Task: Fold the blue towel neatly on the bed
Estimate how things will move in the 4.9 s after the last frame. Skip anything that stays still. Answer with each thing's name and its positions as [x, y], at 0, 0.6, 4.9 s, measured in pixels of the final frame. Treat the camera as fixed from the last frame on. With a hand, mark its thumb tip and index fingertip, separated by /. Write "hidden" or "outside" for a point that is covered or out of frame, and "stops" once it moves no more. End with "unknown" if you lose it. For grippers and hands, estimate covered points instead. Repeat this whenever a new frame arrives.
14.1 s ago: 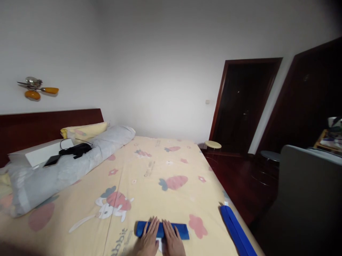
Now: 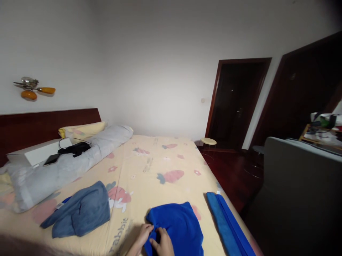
royal blue towel: [176, 229] [176, 231] [161, 221]
left hand: [154, 226]/[151, 230] [158, 237]/[155, 233] [163, 237]/[167, 221]

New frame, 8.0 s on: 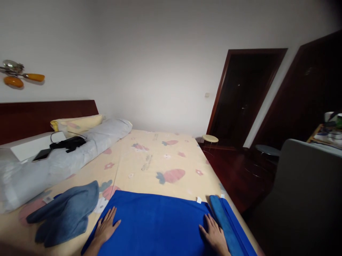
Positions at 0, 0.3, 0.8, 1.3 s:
left hand: [119, 220]/[116, 208] [137, 216]/[139, 201] [127, 210]/[123, 195] [123, 202]/[120, 195]
right hand: [200, 224]/[206, 215] [173, 220]/[173, 205] [199, 225]/[201, 207] [198, 214]/[204, 206]

